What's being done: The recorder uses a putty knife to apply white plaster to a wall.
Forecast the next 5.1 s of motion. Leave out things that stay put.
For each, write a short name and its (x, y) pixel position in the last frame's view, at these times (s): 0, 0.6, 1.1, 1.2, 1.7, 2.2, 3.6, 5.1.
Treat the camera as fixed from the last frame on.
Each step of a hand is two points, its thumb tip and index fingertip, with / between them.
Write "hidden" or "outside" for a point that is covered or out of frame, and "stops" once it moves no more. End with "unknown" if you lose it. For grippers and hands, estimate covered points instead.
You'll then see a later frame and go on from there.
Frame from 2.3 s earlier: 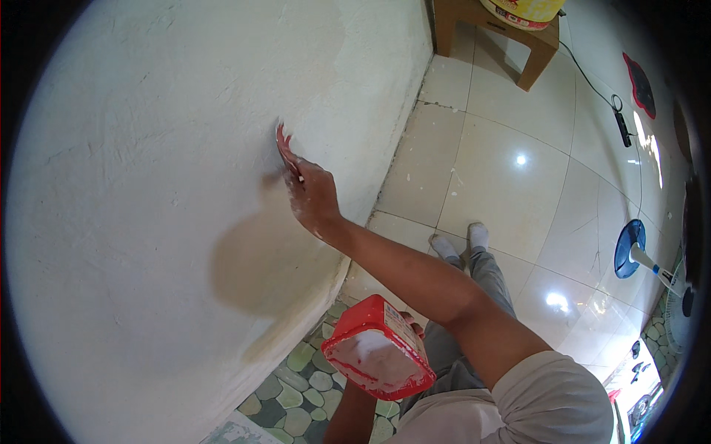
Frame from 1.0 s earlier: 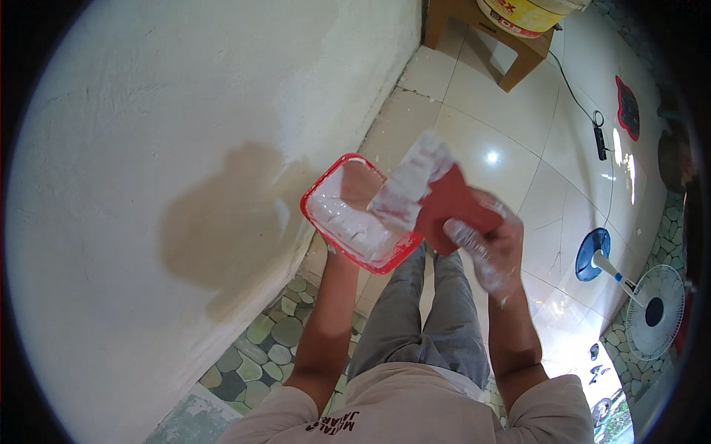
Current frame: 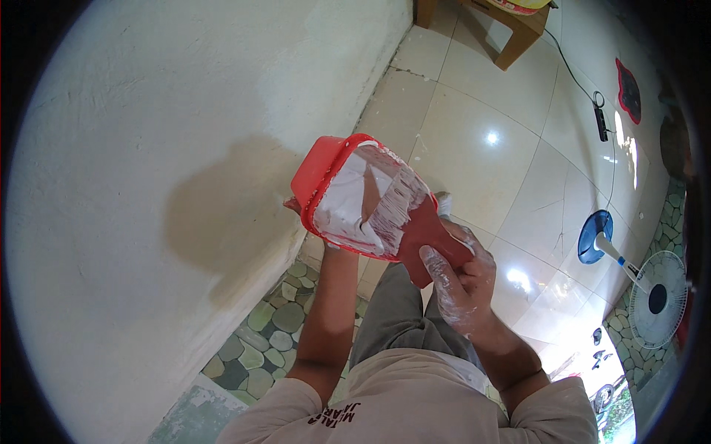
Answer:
red putty knife: (413, 226) (394, 219) (400, 213) (400, 213) (399, 199) (391, 109) (303, 58) (236, 143)
red plastic plaster tub: (358, 196) (358, 203) (350, 195) (349, 197) (340, 203) (311, 250) (310, 278) (327, 296)
left hand: (305, 194)/(333, 170) (302, 205)/(328, 177) (291, 205)/(327, 172) (285, 207)/(330, 167) (293, 203)/(326, 167) (288, 237)/(312, 213) (287, 265)/(323, 242) (302, 279)/(344, 259)
right hand: (426, 256)/(432, 222) (411, 257)/(419, 217) (409, 243)/(426, 209) (412, 239)/(424, 207) (423, 222)/(422, 190) (398, 124)/(400, 112) (301, 64)/(300, 65) (256, 154)/(243, 131)

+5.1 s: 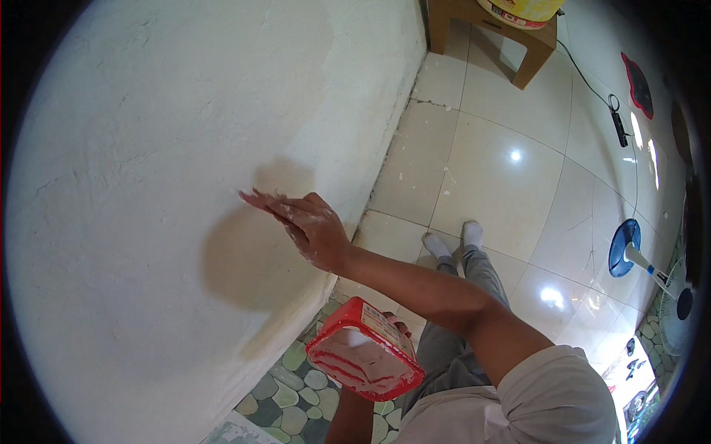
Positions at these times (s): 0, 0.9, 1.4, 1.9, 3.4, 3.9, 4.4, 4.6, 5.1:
red putty knife: (264, 204) (230, 155) (312, 52) (205, 196) (346, 66) (238, 224) (247, 93) (215, 157) (342, 98)
red plastic plaster tub: (364, 350) (373, 360) (374, 364) (375, 364) hidden (373, 369) (373, 367) stops
left hand: (339, 334)/(380, 313) (344, 340)/(390, 321) (346, 346)/(393, 329) (324, 344)/(396, 330) unknown
right hand: (286, 214)/(271, 192) (253, 189)/(244, 156) (317, 79)/(316, 59) (241, 215)/(219, 184) (346, 81)/(345, 66) (267, 245)/(246, 224) (274, 135)/(262, 106) (243, 193)/(220, 171) (355, 123)/(350, 107)

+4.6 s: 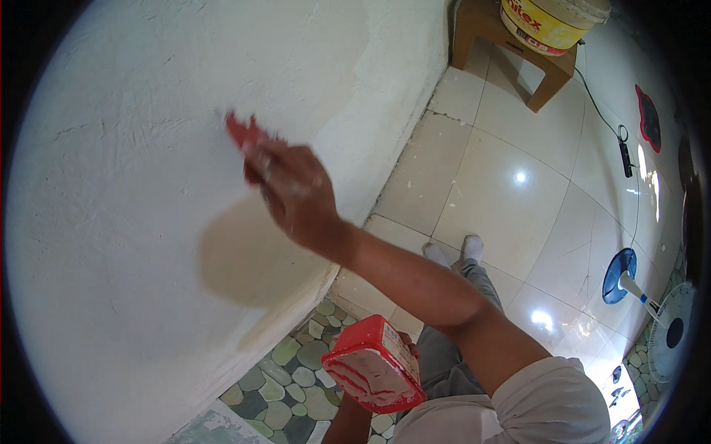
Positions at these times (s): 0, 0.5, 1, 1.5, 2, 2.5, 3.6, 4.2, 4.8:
red putty knife: (247, 134) (372, 98) (296, 164) (313, 216) (457, 251) (521, 321) (556, 367) (680, 219) hidden
red plastic plaster tub: (373, 364) (369, 361) (368, 362) (367, 362) (374, 356) (397, 331) (414, 373) (548, 288) (564, 262)
right hand: (269, 175)/(251, 148) (381, 124)/(378, 108) (307, 195)/(303, 173) (329, 232)/(316, 216) (479, 246)/(469, 232) (553, 338)/(534, 299) (597, 383)/(575, 326) unknown

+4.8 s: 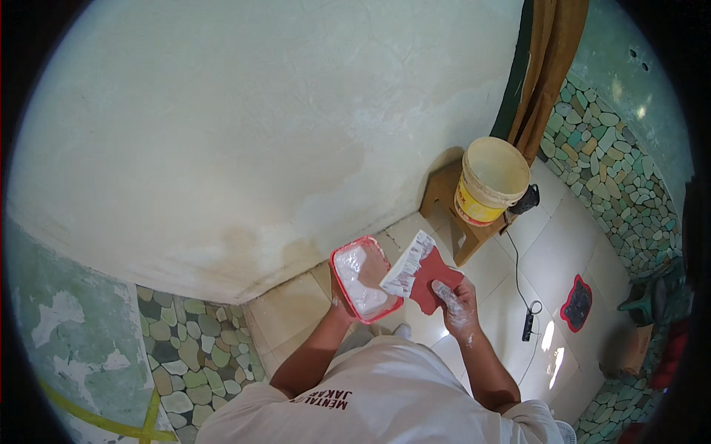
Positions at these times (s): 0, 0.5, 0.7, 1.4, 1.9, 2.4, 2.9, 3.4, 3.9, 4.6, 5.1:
red putty knife: (421, 273) (396, 275) (374, 283) (374, 279) (383, 275) (404, 272) (416, 264) (416, 257) (412, 218) (411, 187) (375, 131)
red plastic plaster tub: (364, 280) (378, 273) (374, 278) (380, 272) (372, 264) (372, 264) (375, 267) (375, 266) (376, 233) (371, 232) (352, 248)
left hand: (347, 261)/(369, 251) (331, 251)/(378, 240) (336, 257)/(375, 246) (328, 248)/(379, 242) (326, 241)/(371, 234) (330, 244)/(377, 236) (334, 247)/(379, 238) (354, 245)/(383, 238) (359, 212)/(384, 210) (364, 218)/(379, 219) (352, 237)/(371, 241)
right hand: (437, 283)/(436, 267) (412, 287)/(405, 268) (400, 294)/(389, 278) (385, 286)/(382, 270) (393, 287)/(390, 272) (418, 280)/(418, 269) (432, 273)/(432, 264) (430, 267)/(429, 257) (424, 228)/(423, 221) (417, 194)/(418, 190) (369, 145)/(378, 134)

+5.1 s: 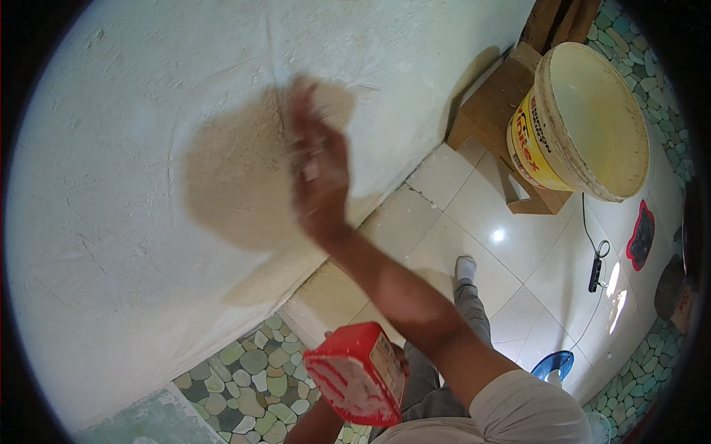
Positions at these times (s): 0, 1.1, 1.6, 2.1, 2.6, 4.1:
red putty knife: (302, 105) (260, 154) (351, 145) (300, 159) (352, 171) (274, 206)
red plastic plaster tub: (355, 373) (347, 400) (342, 406) (343, 408) (342, 406) (332, 403)
left hand: (351, 343)/(385, 334) (324, 382)/(365, 384) (320, 385)/(366, 390) (321, 375)/(372, 383) (335, 391)/(366, 379) (324, 391)/(359, 378)
right hand: (304, 148)/(313, 110) (273, 186)/(262, 152) (352, 184)/(353, 155) (306, 193)/(300, 159) (353, 199)/(350, 175) (299, 227)/(284, 203)

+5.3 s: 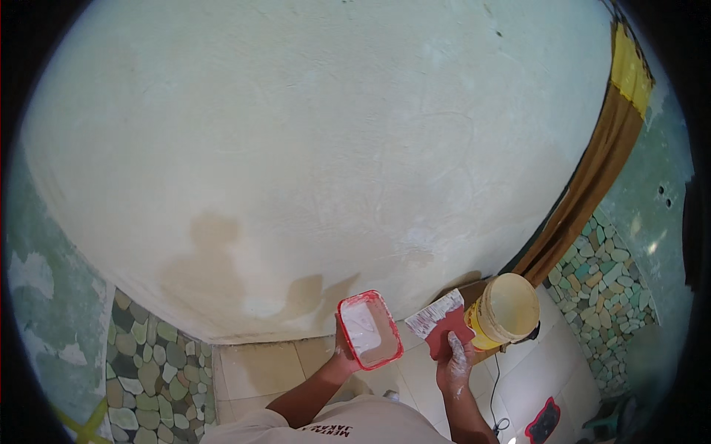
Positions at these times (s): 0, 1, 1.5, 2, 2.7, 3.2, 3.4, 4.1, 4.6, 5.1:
red putty knife: (442, 324) (367, 333) (360, 345) (392, 343) (376, 347) (383, 351) (381, 351) (385, 348) (402, 356) (385, 367)
red plastic plaster tub: (370, 330) (354, 336) (358, 337) (358, 335) (363, 338) (360, 336) (359, 337) (351, 330) (350, 339) hidden
left hand: (341, 310)/(374, 303) (314, 313)/(359, 305) (311, 315)/(353, 305) (328, 313)/(361, 300) (333, 315)/(363, 307) (315, 314)/(354, 301) (312, 314)/(351, 302) (312, 323)/(352, 307) (307, 324)/(350, 311) unknown
right hand: (452, 336)/(455, 324) (388, 351)/(384, 335) (375, 361)/(371, 343) (399, 359)/(400, 344) (384, 361)/(385, 348) (387, 371)/(389, 356) (383, 373)/(384, 359) (388, 365)/(387, 354) (411, 377)/(415, 364) (397, 389)/(400, 367)

